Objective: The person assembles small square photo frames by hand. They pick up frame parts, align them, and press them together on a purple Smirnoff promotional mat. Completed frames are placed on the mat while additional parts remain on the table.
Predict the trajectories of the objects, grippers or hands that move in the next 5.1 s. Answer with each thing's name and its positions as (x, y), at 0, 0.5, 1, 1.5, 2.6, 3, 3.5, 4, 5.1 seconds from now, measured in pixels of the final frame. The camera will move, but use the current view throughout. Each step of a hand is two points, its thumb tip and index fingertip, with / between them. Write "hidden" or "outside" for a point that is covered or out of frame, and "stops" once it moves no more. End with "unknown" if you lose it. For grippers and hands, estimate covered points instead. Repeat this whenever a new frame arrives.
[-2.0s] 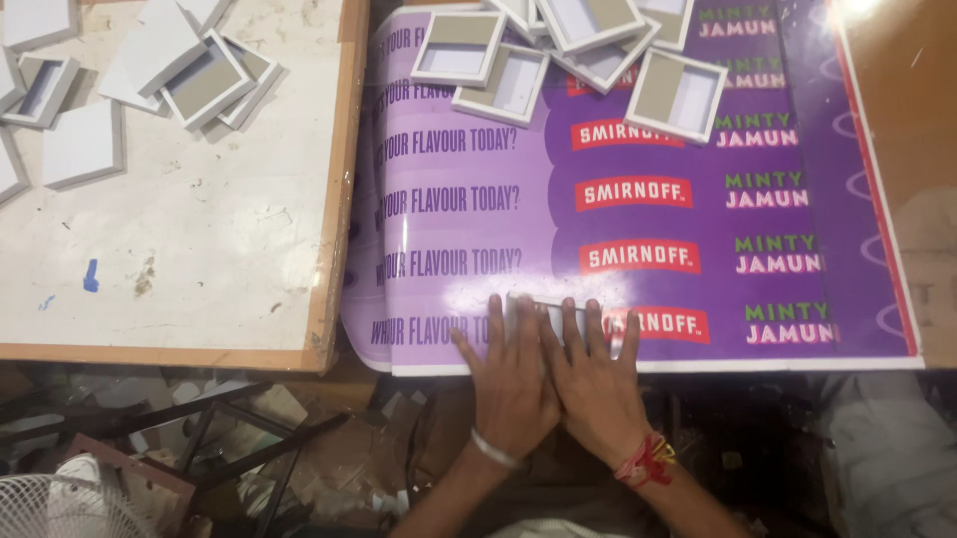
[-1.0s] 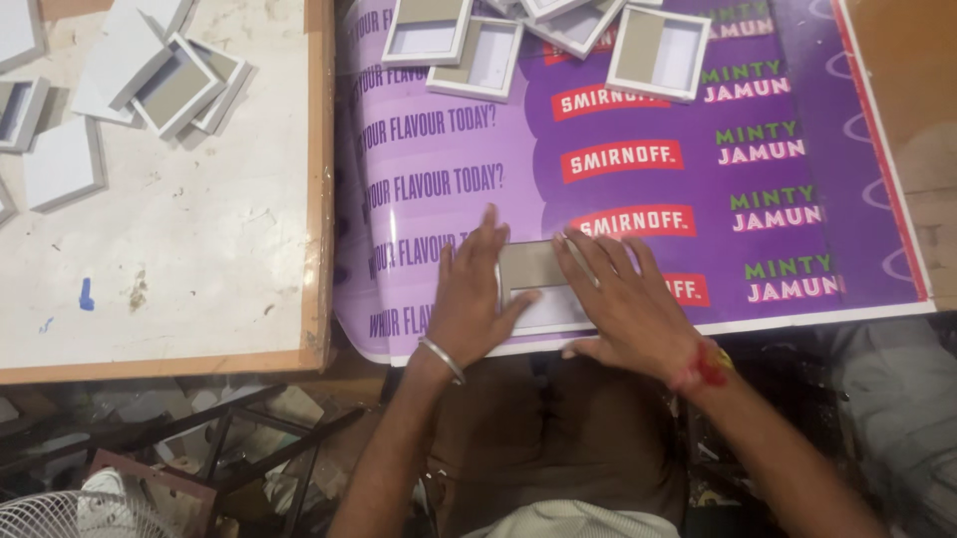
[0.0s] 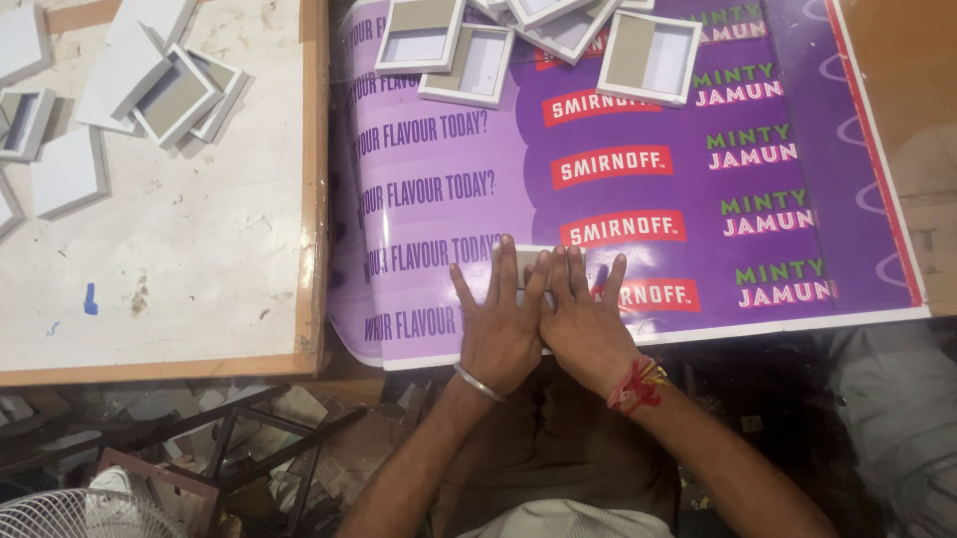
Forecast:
white square photo frame with grey panel: (544, 293) (539, 297) (573, 312) (561, 313) (537, 293) (535, 297) (534, 295) (532, 317) (535, 307)
left hand: (533, 315)/(538, 259) (526, 336)/(486, 281) (524, 338)/(544, 249) (548, 360)/(559, 275) (538, 296)/(492, 220) (566, 332)/(518, 253) (583, 329)/(541, 250) (551, 350)/(489, 266) (558, 348)/(498, 263)
right hand: (556, 321)/(540, 265) (572, 368)/(535, 255) (621, 344)/(542, 252) (617, 345)/(549, 260) (554, 364)/(548, 263) (551, 349)/(531, 246) (555, 331)/(536, 261) (537, 375)/(548, 292) unknown

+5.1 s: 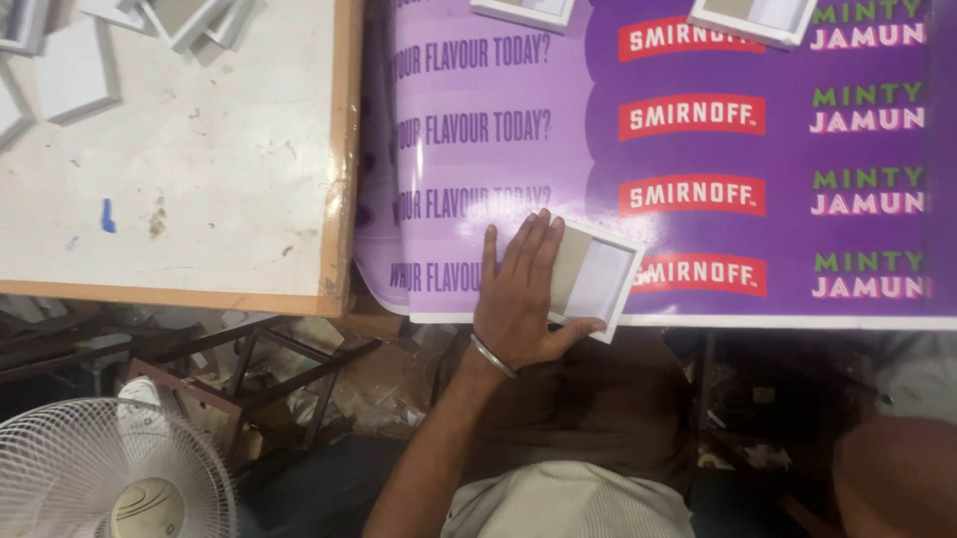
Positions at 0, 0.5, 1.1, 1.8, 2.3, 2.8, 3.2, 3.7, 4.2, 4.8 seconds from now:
white square photo frame with grey panel: (586, 278) (595, 287) (587, 293) (578, 301) outside hidden hidden hidden hidden hidden
left hand: (605, 326)/(551, 222) (604, 332)/(550, 228) (602, 330)/(546, 235) (550, 282)/(479, 215) (468, 232)/(453, 212) (489, 231)/(482, 216) (498, 232)/(493, 221) (504, 233)/(500, 223) (506, 235)/(502, 228) (556, 273)/(545, 250)

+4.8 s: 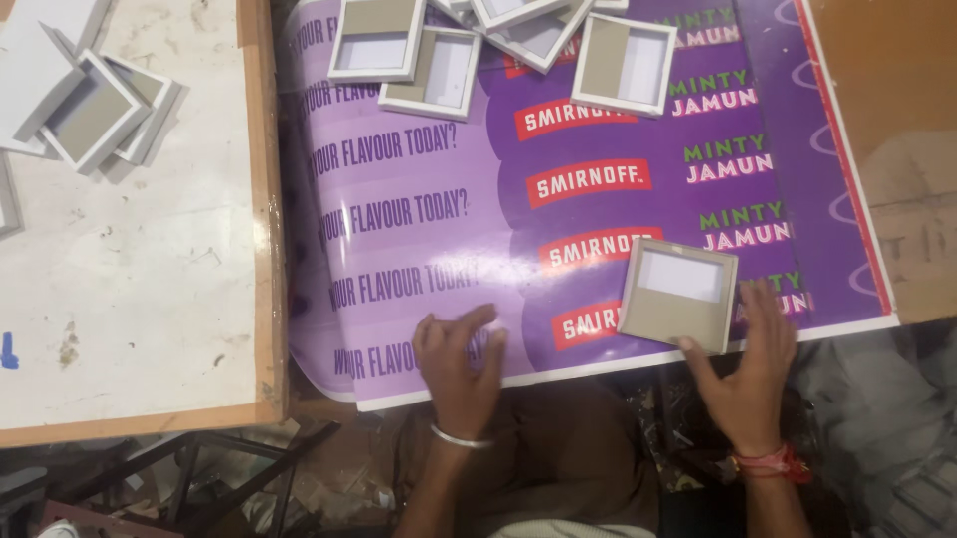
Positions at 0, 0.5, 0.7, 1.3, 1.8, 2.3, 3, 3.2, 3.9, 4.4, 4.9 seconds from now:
white square photo frame with grey panel: (679, 294) (554, 323) (552, 330) (561, 324) (556, 323) (549, 313) (531, 304) (541, 314) (515, 332) (505, 342) (528, 361)
left hand: (498, 329)/(484, 308) (555, 396)/(486, 298) (546, 417)/(537, 281) (562, 358)/(587, 274) (565, 367)/(586, 278) (494, 362)/(496, 328) (485, 292)/(463, 235) (528, 305)/(501, 235) (570, 406)/(526, 304) (513, 386)/(441, 284) (587, 430)/(545, 328)
right hand: (682, 339)/(734, 289) (564, 387)/(606, 288) (557, 411)/(560, 281) (579, 369)/(549, 285) (573, 355)/(550, 297) (534, 369)/(553, 287) (580, 333)/(597, 270) (585, 341)/(533, 250) (535, 362)/(517, 293) (535, 437)/(544, 302) (568, 390)/(510, 308)

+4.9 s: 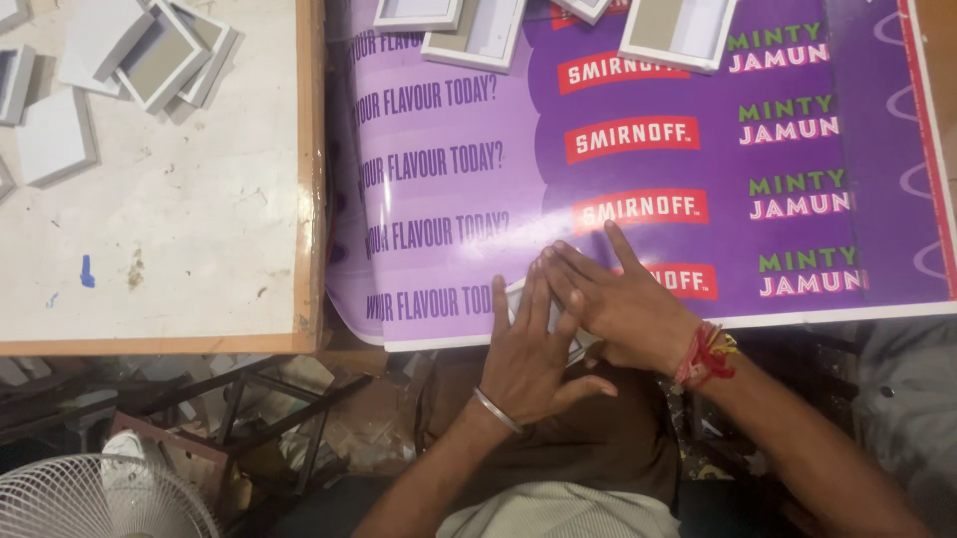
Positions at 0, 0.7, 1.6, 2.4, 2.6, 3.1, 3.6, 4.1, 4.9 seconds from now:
white square photo frame with grey panel: (556, 317) (565, 294) (548, 288) (542, 283) (531, 285) (553, 339) outside stops
left hand: (611, 391)/(577, 284) (566, 365)/(498, 316) (494, 264)/(440, 214) (596, 331)/(521, 261) (605, 335)/(536, 254) (427, 253)/(414, 234) (460, 256)/(454, 252) (555, 340)/(553, 302) (555, 355)/(563, 324)
right hand: (594, 351)/(542, 263) (554, 352)/(566, 251) (534, 396)/(524, 351) (545, 320)/(539, 255) (541, 316)/(537, 253) (591, 376)/(504, 286) (500, 318)/(475, 243) (534, 374)/(547, 339) (545, 383)/(553, 354)

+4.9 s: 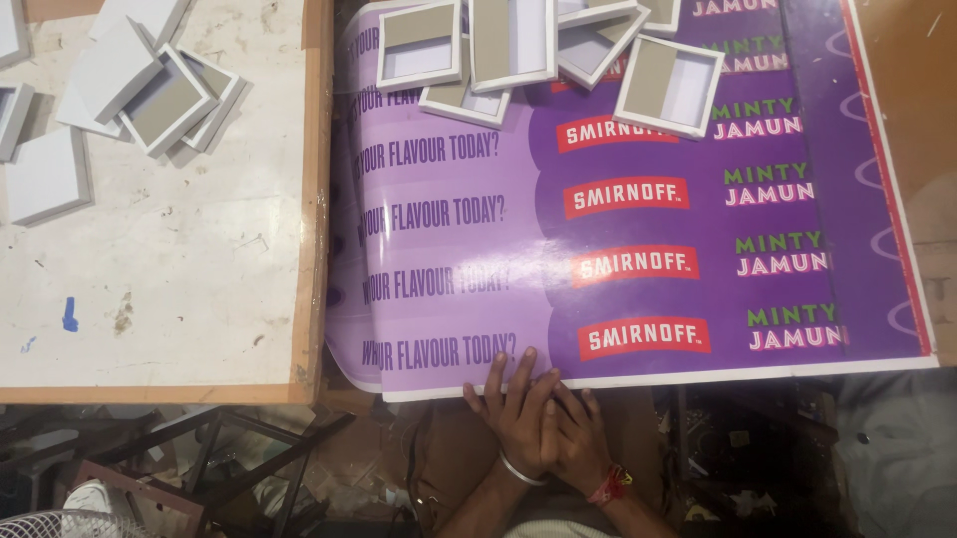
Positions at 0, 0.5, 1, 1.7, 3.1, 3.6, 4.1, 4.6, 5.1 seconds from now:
left hand: (546, 403)/(553, 371) (547, 400)/(554, 369) (547, 396)/(552, 366) (545, 393)/(552, 364) (547, 393)/(554, 362) (547, 391)/(553, 361) (552, 390)/(555, 360) stops
right hand: (535, 430)/(542, 401) (534, 426)/(539, 395) (534, 424)/(541, 391) (531, 423)/(541, 388) (531, 423)/(543, 386) (532, 419)/(544, 383) (531, 416)/(548, 380) (572, 405)/(581, 371) (696, 254)/(653, 247)

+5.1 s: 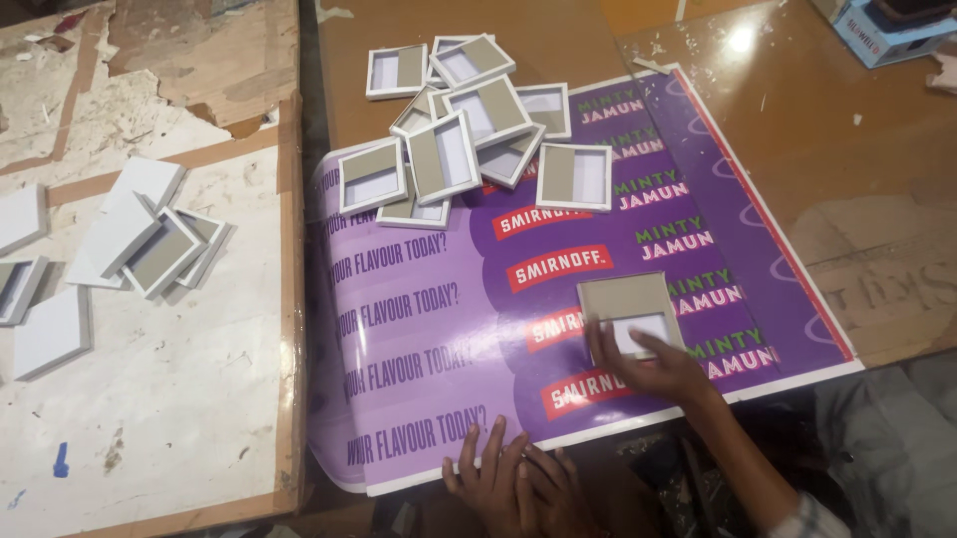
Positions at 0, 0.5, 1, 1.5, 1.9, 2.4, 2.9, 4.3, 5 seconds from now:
white square photo frame with grey panel: (631, 317) (631, 317) (631, 317) (631, 317) (591, 343) (518, 403) (548, 414) (564, 412) (524, 391)
left hand: (522, 460)/(520, 435) (524, 457)/(525, 428) (523, 457)/(523, 428) (534, 450)/(525, 431) (534, 451)/(518, 429) (494, 423)/(446, 381) (560, 470)/(541, 367) (581, 473)/(525, 377) (484, 399)/(443, 359)
right hand: (634, 322)/(596, 321) (543, 202)/(527, 188) (516, 501)/(517, 457) (634, 399)/(644, 389) (596, 409)/(615, 373) (557, 464)/(583, 399) (571, 473)/(557, 362) (596, 439)/(539, 374) (544, 501)/(547, 428)

